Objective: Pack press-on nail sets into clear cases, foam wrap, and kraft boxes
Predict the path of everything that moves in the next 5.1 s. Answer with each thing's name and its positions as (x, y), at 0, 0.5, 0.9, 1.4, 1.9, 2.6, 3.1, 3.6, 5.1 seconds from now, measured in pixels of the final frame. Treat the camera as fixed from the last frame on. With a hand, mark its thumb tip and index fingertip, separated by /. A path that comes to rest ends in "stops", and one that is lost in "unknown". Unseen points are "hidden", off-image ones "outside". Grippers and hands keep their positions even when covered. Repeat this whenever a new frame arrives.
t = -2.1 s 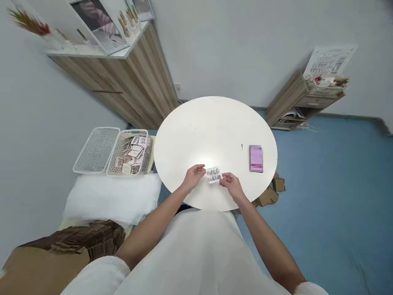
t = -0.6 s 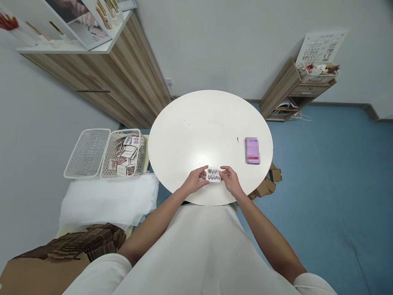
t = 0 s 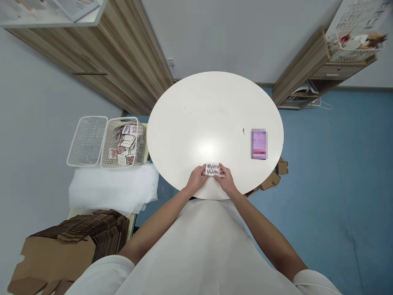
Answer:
white card of press-on nails: (212, 170) (212, 170) (212, 170) (213, 170) (205, 167) (161, 152) (160, 149) stops
left hand: (207, 176)/(208, 165) (208, 178)/(208, 166) (208, 178)/(207, 165) (208, 178)/(205, 166) (204, 177)/(200, 164) (158, 163)/(155, 150) (157, 161)/(154, 148) (156, 176)/(154, 168) (108, 219)/(110, 210)
right hand: (215, 175)/(219, 164) (215, 177)/(218, 164) (215, 179)/(218, 165) (218, 179)/(220, 169) (207, 175)/(210, 166) (164, 160)/(167, 150) (164, 158)/(166, 147) (174, 165)/(177, 156) (126, 207)/(131, 202)

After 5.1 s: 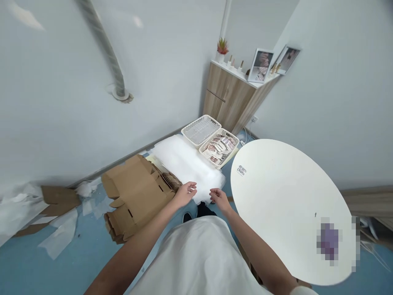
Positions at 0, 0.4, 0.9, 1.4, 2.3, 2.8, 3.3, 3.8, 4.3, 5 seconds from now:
clear hinged plastic case: hidden hidden (194, 142) (193, 143) (221, 178) (255, 207) (282, 218) (292, 218) (290, 217) (292, 211)
left hand: (197, 192)/(198, 186) (197, 178)/(198, 172) (189, 142)/(192, 139) (189, 144)/(192, 141) (218, 182)/(216, 179) (250, 207)/(247, 204) (280, 212)/(274, 207) (290, 218)/(281, 213) (286, 210)/(281, 205) (289, 211)/(282, 209)
right hand: (211, 194)/(211, 192) (208, 175)/(207, 174) (196, 145)/(196, 143) (196, 145)/(195, 146) (231, 182)/(227, 177) (264, 215)/(266, 205) (293, 220)/(289, 216) (300, 227)/(297, 221) (299, 224)/(297, 224) (302, 220)/(300, 219)

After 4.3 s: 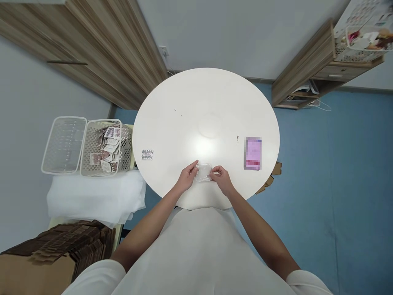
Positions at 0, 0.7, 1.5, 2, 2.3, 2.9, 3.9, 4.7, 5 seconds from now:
clear hinged plastic case: (204, 172) (199, 168) (191, 187) (195, 191) (196, 195) (197, 185) (198, 179) (201, 165) (201, 165)
left hand: (197, 169)/(198, 161) (194, 173)/(193, 171) (189, 202)/(187, 168) (191, 204)/(194, 176) (189, 202)/(192, 179) (190, 201)/(190, 182) (193, 192)/(193, 181) (197, 179)/(194, 166) (197, 180)/(194, 166)
right hand: (211, 174)/(213, 172) (207, 172)/(212, 167) (198, 200)/(196, 183) (200, 207)/(203, 189) (203, 203)/(205, 188) (210, 180)/(209, 171) (204, 193)/(207, 183) (206, 180)/(208, 169) (205, 180)/(208, 170)

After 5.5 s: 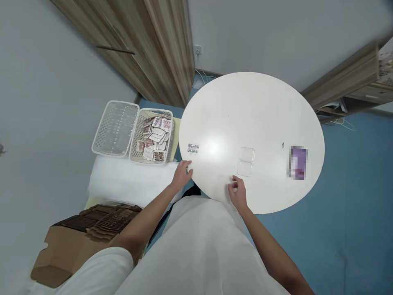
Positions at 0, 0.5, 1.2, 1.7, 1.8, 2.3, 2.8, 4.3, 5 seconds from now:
white card of press-on nails: (193, 149) (194, 149) (197, 153) (239, 172) (244, 171) (245, 168) (246, 168) (232, 198) (249, 197)
clear hinged plastic case: (246, 164) (246, 164) (246, 164) (246, 164) (246, 164) (246, 164) (246, 164) (235, 193) (249, 195)
left hand: (192, 170)/(192, 162) (189, 154)/(190, 141) (193, 159)/(195, 145) (232, 178)/(236, 165) (237, 177)/(240, 164) (237, 174)/(241, 161) (238, 177)/(239, 160) (224, 191)/(226, 185) (238, 190)/(240, 185)
right hand: (230, 185)/(233, 176) (198, 155)/(201, 143) (202, 161)/(204, 147) (242, 180)/(244, 166) (246, 179)/(248, 166) (247, 176)/(248, 162) (249, 178)/(252, 162) (251, 189)/(244, 182) (264, 199)/(257, 186)

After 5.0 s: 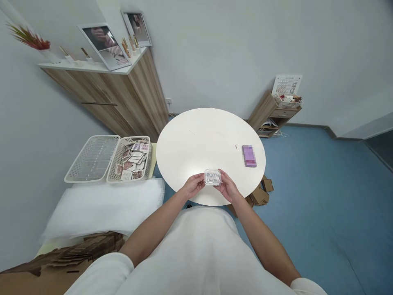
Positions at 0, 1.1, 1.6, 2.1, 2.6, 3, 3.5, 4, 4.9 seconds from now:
white card of press-on nails: (212, 178) (222, 177) (197, 169) (169, 160) (167, 156) stops
clear hinged plastic case: (212, 177) (222, 176) (197, 168) (169, 160) (167, 155) stops
left hand: (205, 177)/(206, 174) (220, 182)/(219, 182) (196, 176)/(191, 169) (169, 166)/(165, 160) (167, 163)/(163, 156) (168, 164)/(162, 157) (165, 171)/(158, 164) (157, 208)/(154, 204) (118, 219)/(114, 216)
right hand: (222, 174)/(218, 170) (227, 180)/(226, 175) (201, 171)/(203, 167) (173, 165)/(177, 159) (170, 163)/(175, 155) (170, 163)/(175, 155) (171, 170)/(178, 158) (184, 191)/(183, 187) (132, 215)/(130, 205)

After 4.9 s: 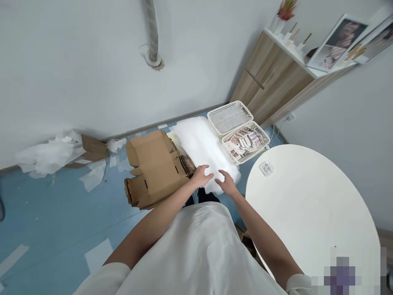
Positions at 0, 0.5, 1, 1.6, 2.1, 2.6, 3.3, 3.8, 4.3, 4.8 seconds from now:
white foam wrap sheet: (204, 152) (204, 152) (201, 148) (203, 151) (226, 175) (267, 223) (275, 219) (276, 218) (269, 216) (269, 216)
left hand: (213, 174)/(209, 167) (211, 147)/(207, 148) (207, 148)/(208, 152) (211, 158)/(204, 153) (227, 179)/(217, 169) (263, 211)/(264, 197) (274, 217)/(279, 209) (278, 226)/(282, 216) (277, 230)/(281, 219) (267, 187)/(266, 175)
right hand: (216, 180)/(218, 170) (208, 158)/(214, 149) (206, 160)/(204, 150) (220, 155)/(215, 148) (254, 194)/(256, 181) (302, 255)/(310, 246) (294, 245)/(304, 240) (290, 248)/(294, 239) (288, 246)/(290, 238) (285, 219)/(289, 214)

